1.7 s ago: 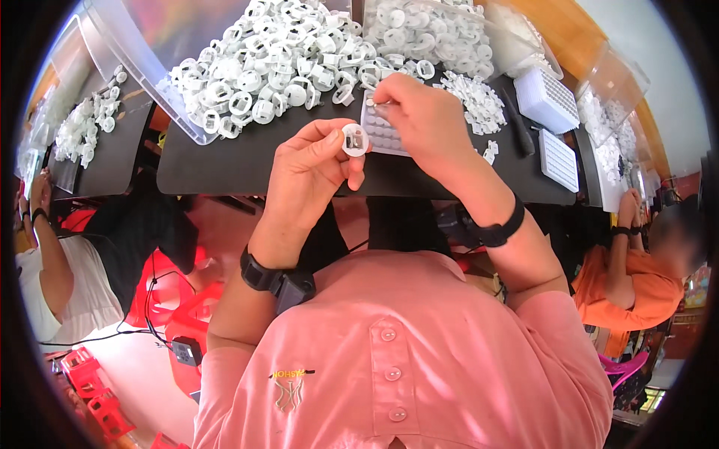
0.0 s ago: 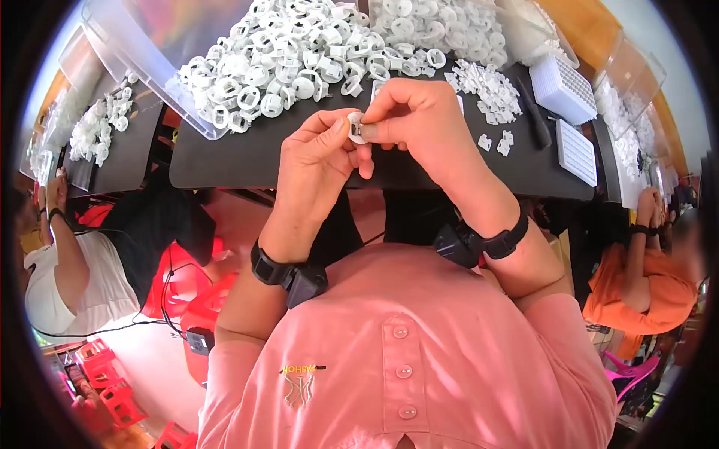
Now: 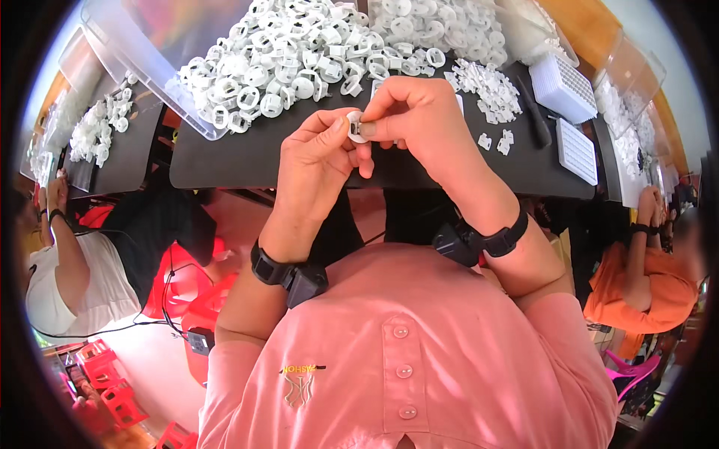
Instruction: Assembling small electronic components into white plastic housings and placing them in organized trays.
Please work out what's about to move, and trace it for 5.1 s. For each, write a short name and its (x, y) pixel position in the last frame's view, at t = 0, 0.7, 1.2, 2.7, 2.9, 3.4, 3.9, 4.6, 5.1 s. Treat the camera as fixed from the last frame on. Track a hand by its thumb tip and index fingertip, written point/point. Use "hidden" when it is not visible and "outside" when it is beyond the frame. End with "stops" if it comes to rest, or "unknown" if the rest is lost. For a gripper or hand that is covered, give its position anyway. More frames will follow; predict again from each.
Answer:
round white plastic housing: (356, 127) (355, 127) (358, 125) (367, 134) (371, 138) (371, 145) (367, 141) (361, 141) (352, 136)
small white plastic cover: (484, 141) (484, 141) (484, 141) (484, 141) (484, 141) (484, 141) (484, 141) (490, 158) (489, 165)
left hand: (340, 120)/(358, 116) (336, 117)/(354, 112) (341, 129)/(356, 110) (376, 145)/(372, 115) (381, 153)/(377, 121) (366, 155)/(369, 121) (358, 148)/(363, 120) (349, 145)/(359, 116) (338, 139)/(353, 112)
right hand: (367, 128)/(378, 129) (362, 123)/(363, 120) (368, 124)/(375, 124) (387, 138)/(385, 139) (394, 146)/(391, 145) (495, 142)/(499, 136) (503, 137)/(505, 135) (498, 161)/(491, 152) (485, 174)/(491, 163)

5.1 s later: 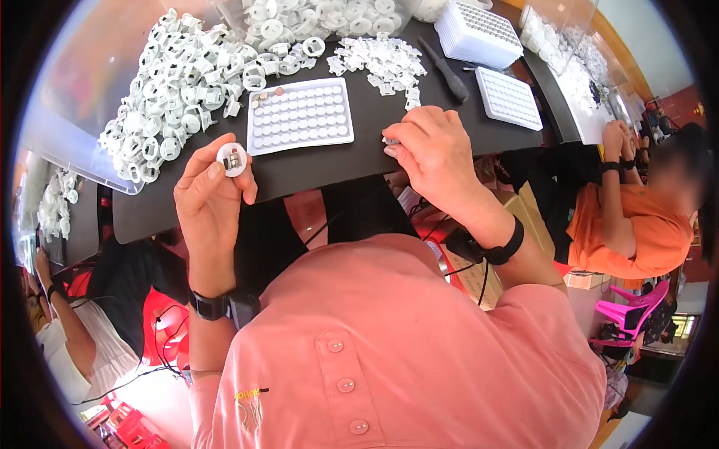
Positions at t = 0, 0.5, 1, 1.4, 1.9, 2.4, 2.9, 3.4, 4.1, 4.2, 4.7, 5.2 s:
round white plastic housing: (231, 158) (228, 154) (228, 154) (225, 152) (218, 154) (222, 157) (228, 160) (235, 160) (253, 108) outside hidden hidden
small white plastic cover: (391, 141) (382, 159) (384, 169) (331, 149) (211, 156) (218, 158) (227, 159) hidden hidden hidden hidden hidden
left hand: (215, 167)/(230, 134) (210, 163)/(227, 132) (208, 163)/(227, 130) (203, 159)/(223, 130) (203, 155)/(223, 132) (203, 156)/(225, 134) (207, 158)/(227, 141) (217, 155)/(234, 148) (220, 162)/(242, 139) (224, 158)/(245, 136) (191, 162)/(197, 141) (188, 159)/(193, 135)
right hand: (394, 152)/(395, 138) (384, 184)/(389, 154) (391, 176)/(393, 161) (345, 157)/(346, 147) (217, 151)/(220, 150) (232, 148)/(232, 148) (235, 152)/(240, 142) (232, 159)/(229, 144) (251, 111)/(248, 102) outside (222, 115)/(213, 112) (236, 119)/(215, 113)

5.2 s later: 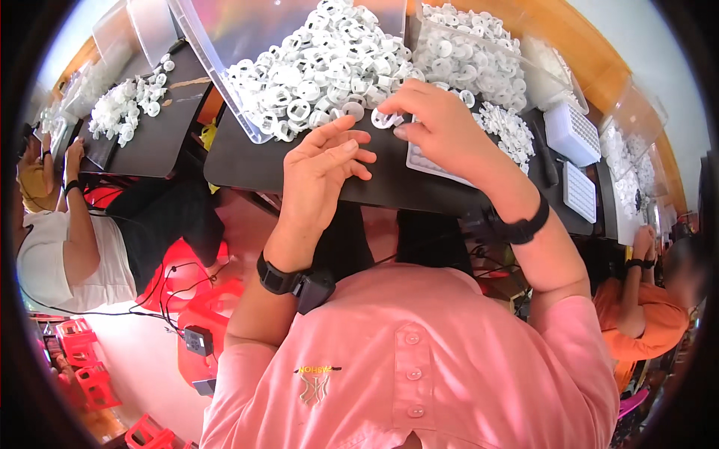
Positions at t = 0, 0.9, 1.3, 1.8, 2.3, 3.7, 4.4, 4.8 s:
round white plastic housing: (385, 117) (421, 172) (418, 177) (427, 177) (411, 176) (389, 160) stops
copper-toned button cell: (447, 125) (447, 125) (447, 125) (447, 125) (447, 125) (448, 132) (458, 137) (456, 145)
left hand: (353, 141)/(354, 121) (398, 157)/(413, 156) (394, 148)/(408, 161) (407, 167)/(420, 163) (395, 179)/(403, 165) (370, 156)/(391, 150) stops
right hand: (406, 130)/(391, 115) (443, 175)/(440, 158) (432, 192)/(431, 165) (432, 196)/(436, 162) (413, 196)/(421, 167) (458, 132)/(451, 125) (468, 141)/(464, 134) (463, 147)/(461, 141)

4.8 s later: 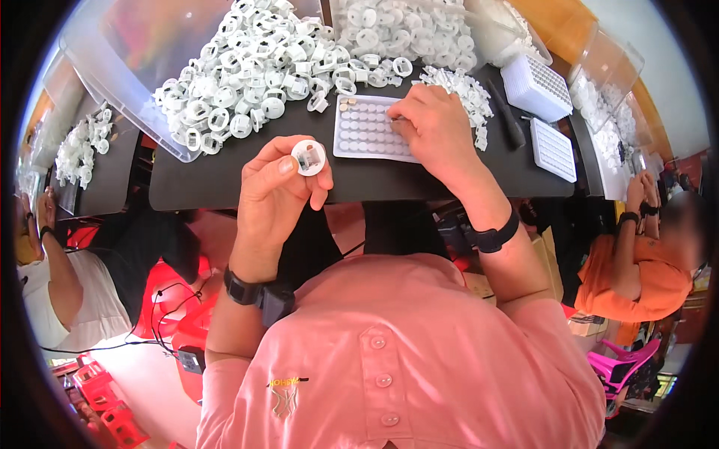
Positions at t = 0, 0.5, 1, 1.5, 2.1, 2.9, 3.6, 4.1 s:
round white plastic housing: (308, 157) (310, 153) (314, 154) (315, 151) (297, 109) (319, 143) (323, 150) (330, 158)
copper-toned button cell: (393, 119) (398, 118) (385, 126) (368, 137) (290, 204) (321, 146) (324, 157) (336, 166)
left hand: (286, 159)/(312, 140) (289, 155)/(314, 137) (295, 155)/(316, 139) (295, 151)/(315, 133) (273, 109)/(298, 107) (303, 141)/(320, 128) (308, 144)/(326, 136) (315, 149)/(332, 139)
right hand: (403, 119)/(398, 113) (407, 118)/(403, 114) (405, 117)/(403, 116) (377, 142)/(370, 136) (305, 203)/(301, 197) (343, 147)/(332, 139) (340, 155)/(338, 147) (343, 170)/(348, 161)

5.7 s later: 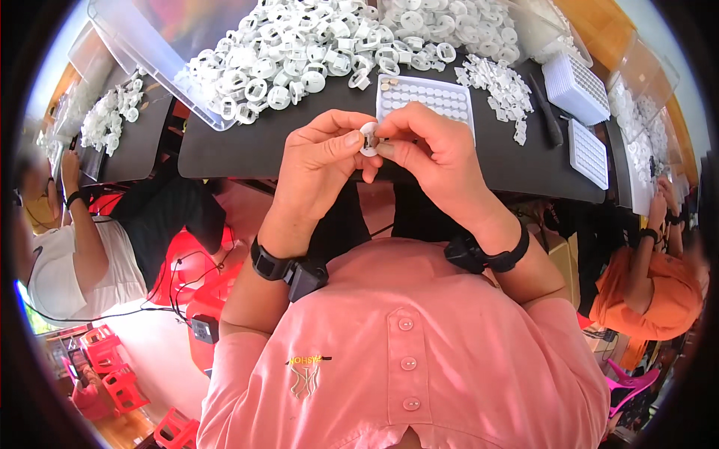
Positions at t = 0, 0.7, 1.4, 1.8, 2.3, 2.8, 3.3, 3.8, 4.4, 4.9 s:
round white plastic housing: (368, 138) (361, 125) (353, 106) (354, 108) (350, 111) (350, 117) (356, 120) stops
left hand: (356, 132)/(371, 122) (333, 113)/(363, 115) (321, 98)/(357, 99) (323, 99)/(357, 100) (321, 102)/(354, 106) (324, 110)/(353, 106) (328, 112)/(357, 104) (332, 113)/(358, 105) stops
right hand: (387, 143)/(388, 140) (380, 143)/(377, 132) (429, 215)/(427, 207) (414, 202)/(411, 194) (484, 242)/(480, 234) (400, 78)/(400, 73) (394, 82)/(393, 79) (404, 75)/(399, 67) (398, 82)/(396, 74) (399, 86)/(396, 78)

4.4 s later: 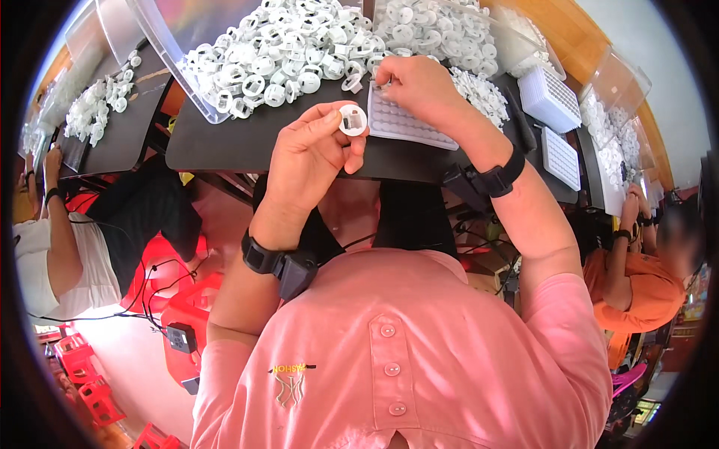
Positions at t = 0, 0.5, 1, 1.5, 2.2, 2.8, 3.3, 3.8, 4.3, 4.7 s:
round white plastic housing: (353, 120) (353, 120) (353, 119) (349, 90) (350, 99) (348, 103) (355, 125) stops
silver button cell: (381, 86) (386, 86) (366, 109) (338, 146) (327, 164) (333, 168) (360, 127) (359, 127) (367, 127) (361, 125)
left hand: (330, 112)/(353, 108) (331, 112)/(354, 107) (334, 110)/(355, 107) (329, 87)/(344, 82) (328, 95)/(348, 86) (327, 97)/(351, 94) (341, 117)/(358, 110) (342, 116)/(358, 109) (351, 118)/(367, 114) (341, 113)/(363, 112)
right hand: (386, 89)/(385, 82) (387, 93)/(385, 85) (390, 91)/(390, 87) (349, 145)/(348, 142) (335, 172)/(337, 163) (340, 173)/(340, 164) (377, 126)/(373, 119) (371, 125)/(373, 123) (368, 127)/(374, 125) (413, 84)/(410, 78)

